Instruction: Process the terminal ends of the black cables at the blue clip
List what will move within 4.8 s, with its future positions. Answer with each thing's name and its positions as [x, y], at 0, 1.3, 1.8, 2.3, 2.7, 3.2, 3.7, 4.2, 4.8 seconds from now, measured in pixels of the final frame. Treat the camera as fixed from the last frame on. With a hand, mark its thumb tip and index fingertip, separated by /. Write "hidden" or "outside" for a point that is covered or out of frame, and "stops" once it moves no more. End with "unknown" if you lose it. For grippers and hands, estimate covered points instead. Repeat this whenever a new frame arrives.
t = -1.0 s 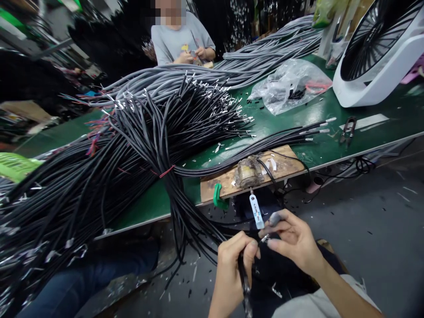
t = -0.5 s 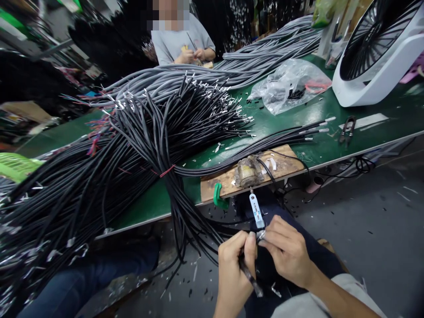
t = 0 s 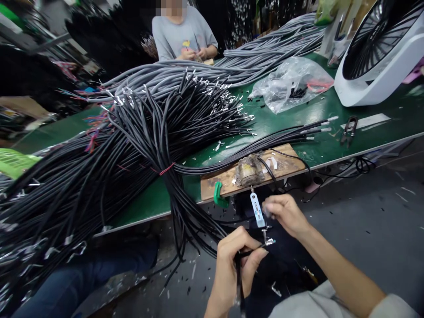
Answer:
left hand: [265, 246]/[259, 261] [262, 247]/[269, 242] [263, 247]/[272, 247] [260, 239]/[263, 237] [258, 239]/[263, 236] [261, 236]/[267, 234] [255, 238]/[262, 256] [250, 236]/[259, 249] [265, 245]/[264, 257]
right hand: [262, 209]/[266, 221] [276, 236]/[273, 244] [266, 224]/[277, 241] [267, 227]/[270, 238] [265, 226]/[264, 226] [275, 225]/[274, 221] [266, 233]/[266, 212] [258, 238]/[257, 229] [264, 221]/[272, 237]

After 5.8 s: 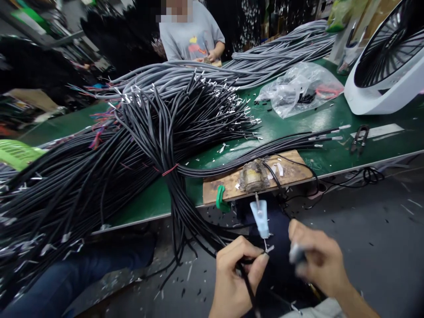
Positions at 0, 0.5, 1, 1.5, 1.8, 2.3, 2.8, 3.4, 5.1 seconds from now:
black cable bundle with red band: [174, 182] [173, 182] [173, 182] [173, 182] [174, 182] [174, 182] [174, 182] [175, 183] [188, 157]
left hand: [266, 253]/[266, 265] [266, 254]/[270, 259] [263, 249]/[267, 259] [268, 254]/[272, 268] [264, 250]/[263, 269] [271, 261]/[268, 267] [261, 245]/[255, 258] [264, 263]/[260, 271] outside/[351, 307]
right hand: [288, 263]/[286, 258] [277, 245]/[272, 255] [271, 237]/[272, 246] [277, 227]/[275, 218] [268, 247]/[278, 236] [275, 257]/[273, 241] [263, 201]/[249, 219] [279, 214]/[267, 222] [117, 247]/[132, 252]

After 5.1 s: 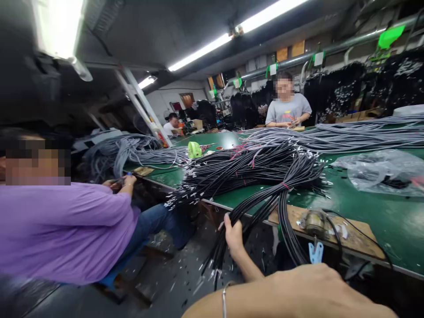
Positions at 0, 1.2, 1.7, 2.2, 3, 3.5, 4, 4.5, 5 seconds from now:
black cable bundle with red band: [284, 187] [295, 193] [290, 202] [284, 202] [276, 201] stops
left hand: outside outside [272, 277]/[276, 279] unknown
right hand: [224, 213]/[221, 222] [315, 317]/[308, 313] [300, 303]/[296, 305] [298, 300]/[293, 307] [306, 288]/[302, 293] [316, 282]/[324, 311] [316, 282]/[320, 301] [318, 278]/[312, 284] [309, 286]/[321, 287]

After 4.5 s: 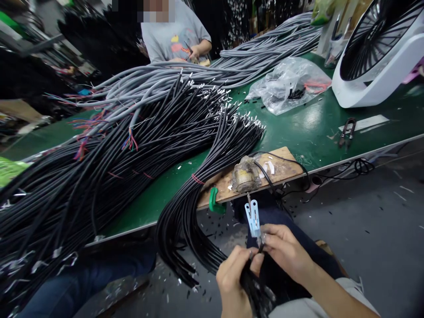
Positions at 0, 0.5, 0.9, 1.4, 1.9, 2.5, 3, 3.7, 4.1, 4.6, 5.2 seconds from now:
left hand: [256, 252]/[262, 255] [249, 251]/[255, 265] [255, 253]/[259, 271] [259, 262]/[254, 265] [257, 246]/[258, 252] [258, 258]/[261, 260] [260, 257]/[265, 260] [256, 251]/[261, 256] [249, 245]/[253, 274] [250, 243]/[254, 269] [263, 260]/[257, 261]
right hand: [263, 236]/[260, 241] [259, 244]/[268, 238] [262, 250]/[263, 264] [254, 202]/[250, 219] [265, 202]/[254, 220] [258, 244]/[261, 254] [257, 238]/[266, 249] [259, 239]/[255, 245] [257, 243]/[266, 229] [258, 244]/[259, 253] [255, 200]/[254, 219]

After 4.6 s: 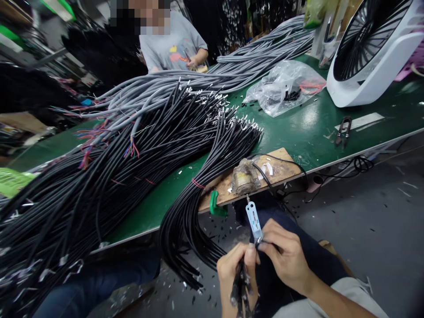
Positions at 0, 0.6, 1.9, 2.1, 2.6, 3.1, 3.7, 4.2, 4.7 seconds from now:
left hand: [251, 244]/[256, 271] [264, 260]/[259, 262] [266, 262]/[275, 255] [264, 263]/[271, 251] [270, 262]/[275, 266] [263, 254]/[265, 250] [253, 252]/[258, 276] [250, 245]/[257, 266] [250, 245]/[257, 269]
right hand: [259, 245]/[261, 254] [254, 201]/[254, 220] [269, 265]/[267, 258] [274, 247]/[274, 258] [264, 241]/[283, 248] [263, 235]/[270, 250] [261, 245]/[257, 240] [260, 240]/[260, 247] [261, 238]/[264, 231]

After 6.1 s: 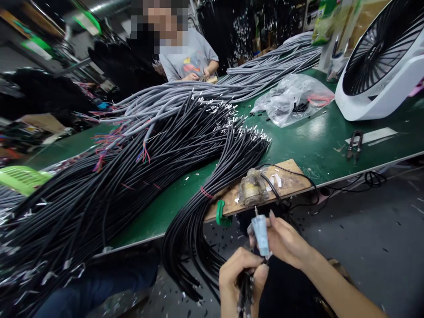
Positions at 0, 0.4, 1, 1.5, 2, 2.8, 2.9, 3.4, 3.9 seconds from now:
left hand: [268, 265]/[267, 272] [270, 280]/[274, 285] [266, 273]/[267, 279] [272, 280]/[276, 283] [260, 267]/[266, 277] [270, 280]/[263, 288] [268, 275]/[261, 281] [271, 275]/[268, 278] [265, 284]/[264, 291]
right hand: [268, 213]/[257, 233] [281, 245]/[280, 248] [269, 257]/[267, 265] [266, 248]/[267, 248] [265, 252]/[270, 263] [265, 216]/[256, 241] [263, 216]/[251, 239] [276, 218]/[267, 234] [267, 276]/[264, 287]

